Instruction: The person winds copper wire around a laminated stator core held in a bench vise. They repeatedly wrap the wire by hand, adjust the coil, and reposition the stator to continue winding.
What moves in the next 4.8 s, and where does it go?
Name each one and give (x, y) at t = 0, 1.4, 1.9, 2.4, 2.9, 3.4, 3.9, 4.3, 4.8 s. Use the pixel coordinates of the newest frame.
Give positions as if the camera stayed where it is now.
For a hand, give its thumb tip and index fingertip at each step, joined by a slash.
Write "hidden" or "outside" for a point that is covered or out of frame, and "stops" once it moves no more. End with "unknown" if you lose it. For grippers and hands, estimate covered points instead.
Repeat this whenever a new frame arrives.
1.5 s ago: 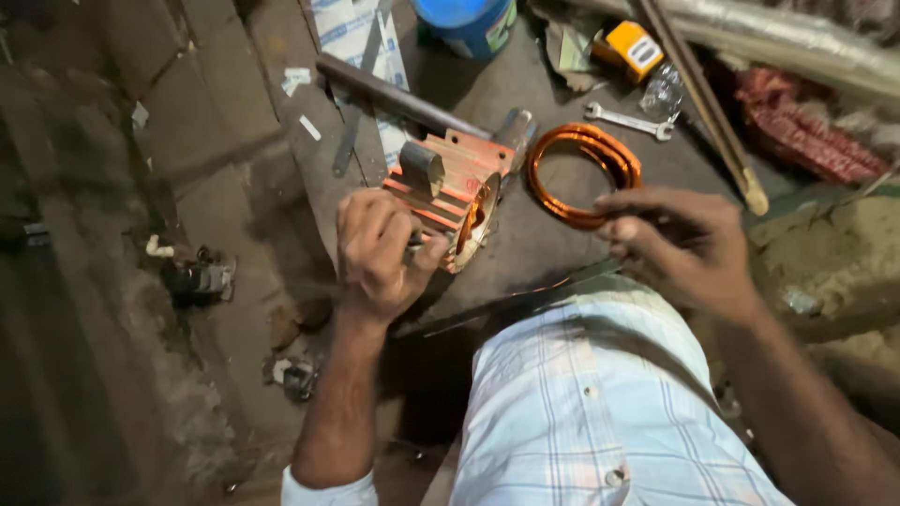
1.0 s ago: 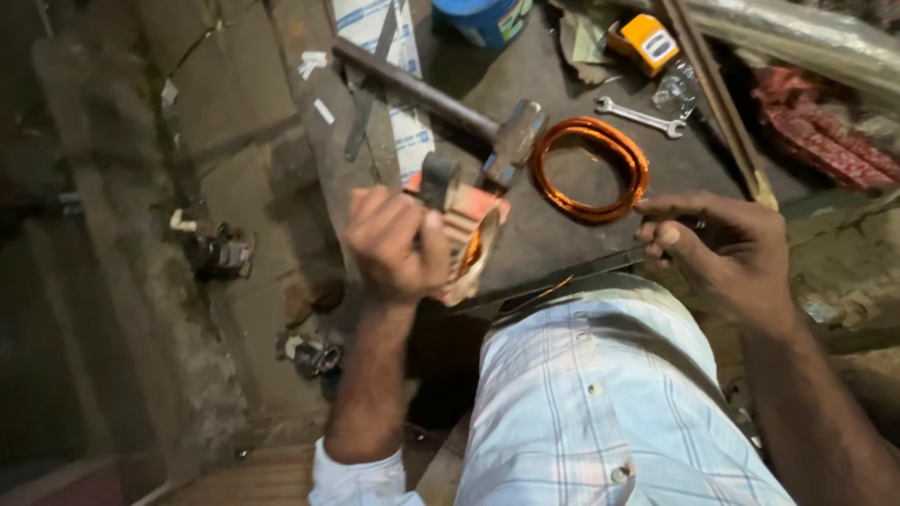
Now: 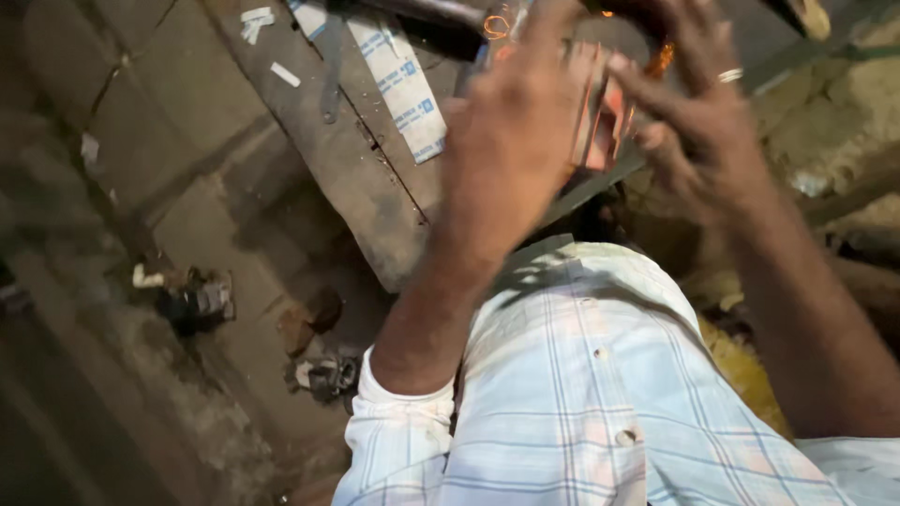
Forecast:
orange finned motor stator with copper windings: (588, 112) (558, 112) (556, 108) (556, 109) (553, 115) (556, 119) (549, 117) (543, 124) (542, 120)
left hand: (565, 60)/(552, 9) (520, 178)/(528, 168) (520, 178)/(531, 170) (521, 191)/(517, 171) (524, 210)/(521, 186) (530, 211)/(527, 187) (514, 211)/(512, 202) (512, 220)/(517, 201) (524, 229)/(525, 206)
right hand: (647, 136)/(614, 77) (539, 235)/(537, 219) (533, 217)/(550, 204) (540, 221)/(558, 207) (540, 229)/(564, 215) (541, 221)/(552, 220) (543, 223)/(558, 191) (534, 232)/(550, 217) (532, 225)/(546, 217)

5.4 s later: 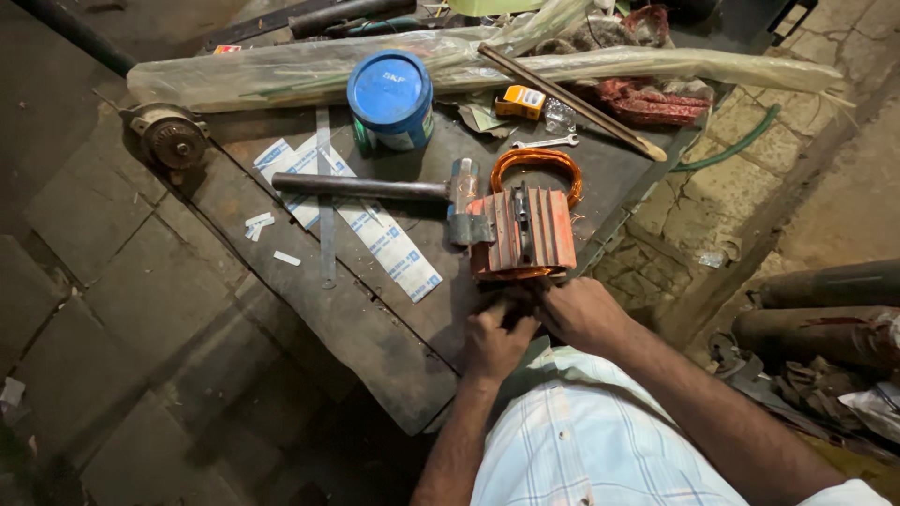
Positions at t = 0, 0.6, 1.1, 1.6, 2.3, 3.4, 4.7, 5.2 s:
orange finned motor stator with copper windings: (522, 232) (519, 232) (514, 233) (532, 224) (531, 217) (540, 219) (488, 245) (488, 243)
left hand: (523, 311)/(522, 301) (515, 311)/(517, 308) (517, 312)/(513, 309) (499, 300)/(481, 298) (519, 272)/(528, 269) (518, 321)/(517, 279) (569, 255)/(564, 256) (569, 263)/(550, 256)
right hand: (540, 309)/(542, 293) (535, 307)/(541, 291) (536, 308)/(543, 294) (545, 304)/(557, 288) (546, 292)/(550, 280) (614, 200)/(607, 169) (561, 241)/(519, 247) (541, 228)/(511, 253)

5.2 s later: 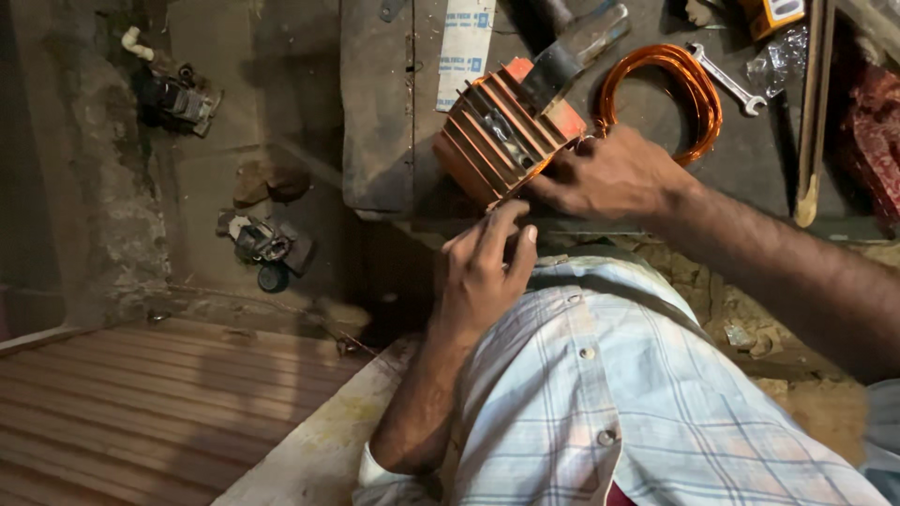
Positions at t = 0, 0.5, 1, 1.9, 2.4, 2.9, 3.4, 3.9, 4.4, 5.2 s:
orange finned motor stator with copper windings: (506, 134) (518, 140) (509, 145) (531, 125) (527, 129) (540, 135) (533, 135) (530, 135) (524, 132) (526, 141)
left hand: (532, 230)/(522, 204) (545, 239)/(523, 182) (534, 242)/(517, 189) (538, 242)/(538, 232) (536, 249)/(535, 239) (512, 240)/(510, 232) (497, 215)/(494, 208) (490, 212)/(488, 203) (485, 206)/(485, 199) (479, 206)/(480, 194)
right hand: (571, 177)/(514, 167) (585, 187)/(550, 181) (558, 219)/(544, 171) (600, 164)/(579, 141) (564, 169)/(570, 161) (582, 168)/(585, 147) (580, 160)/(575, 155) (596, 156)/(569, 152) (602, 150)/(563, 150) (588, 164)/(588, 210)

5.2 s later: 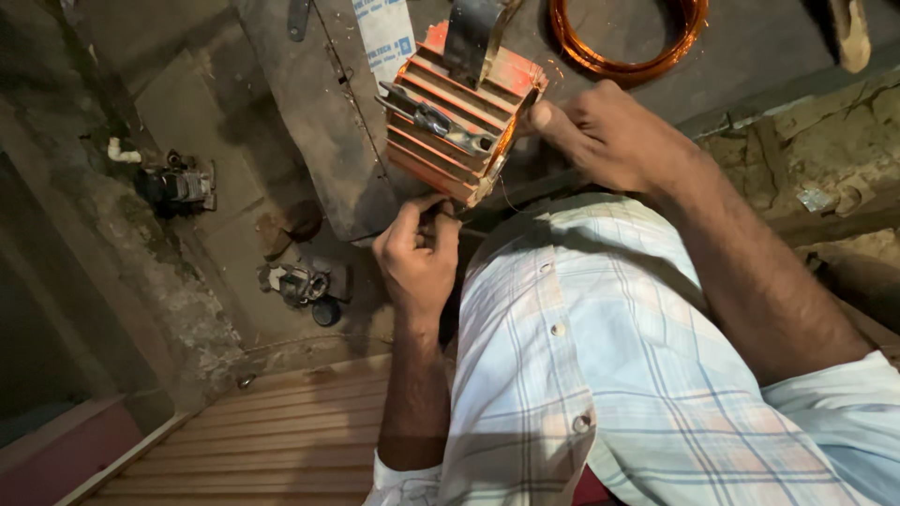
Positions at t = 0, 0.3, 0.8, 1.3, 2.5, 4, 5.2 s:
orange finned motor stator with copper windings: (461, 118) (456, 118) (456, 122) (454, 124) (518, 94) (577, 109) (470, 141)
left hand: (445, 207)/(440, 194) (448, 209)/(440, 195) (443, 209)/(438, 195) (419, 195)/(411, 183) (374, 210)/(365, 146) (414, 137)/(382, 75) (400, 125)/(417, 116)
right hand: (530, 113)/(560, 153) (511, 146)/(495, 142) (525, 166)/(509, 146) (512, 155)/(510, 139) (637, 111)/(638, 116) (689, 153)/(694, 143) (535, 148)/(527, 157)

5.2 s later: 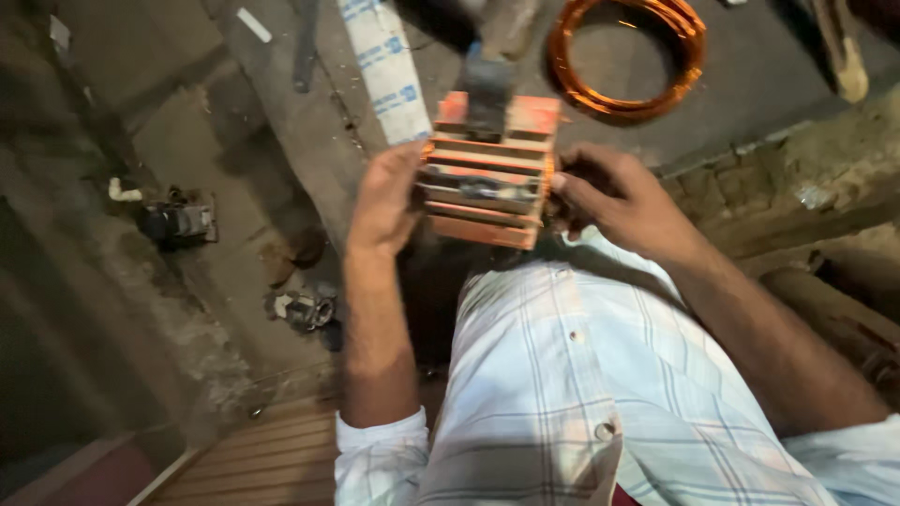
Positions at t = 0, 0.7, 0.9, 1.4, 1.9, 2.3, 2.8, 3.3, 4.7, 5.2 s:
orange finned motor stator with copper windings: (489, 171) (464, 162) (458, 164) (462, 167) (456, 164) (456, 160) (451, 161) (454, 156) (454, 151) (462, 155)
left hand: (419, 158)/(434, 148) (403, 163)/(414, 145) (391, 169)/(403, 155) (410, 151)/(420, 139) (388, 138)/(391, 113) (383, 165)/(394, 150) (386, 168)/(390, 149) (390, 158)/(395, 135) (392, 161)/(400, 144) (407, 168)/(417, 147)
right hand: (556, 177)/(547, 184) (549, 173)/(535, 168) (548, 174)/(535, 169) (541, 170)/(529, 174) (529, 171)/(527, 152) (528, 165)/(526, 166) (522, 164)/(536, 144) (527, 170)/(527, 138) (527, 166)/(529, 132) (565, 184)/(522, 156)

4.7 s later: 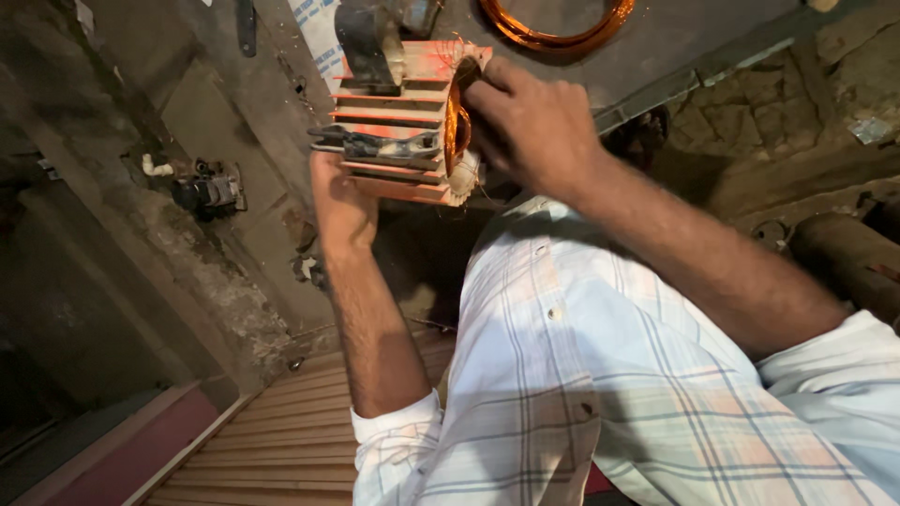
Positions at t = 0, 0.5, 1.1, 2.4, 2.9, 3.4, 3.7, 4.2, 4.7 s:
orange finned motor stator with copper windings: (405, 124) (411, 128) (414, 135) (413, 137) (406, 143) (414, 142) stops
left hand: (349, 139)/(356, 121) (361, 146)/(370, 123) (362, 138)/(375, 113) (369, 138)/(369, 110) (352, 136)/(358, 115) (358, 136)/(361, 119) (358, 140)/(363, 122) (356, 140)/(363, 119) (426, 267)/(421, 254)
right hand: (478, 134)/(472, 96) (522, 149)/(467, 124) (514, 91)/(443, 115) (507, 151)/(468, 144) (501, 124)/(455, 127) (506, 125)/(492, 122) (518, 133)/(518, 126) (510, 135)/(511, 126) (507, 113)/(449, 131)

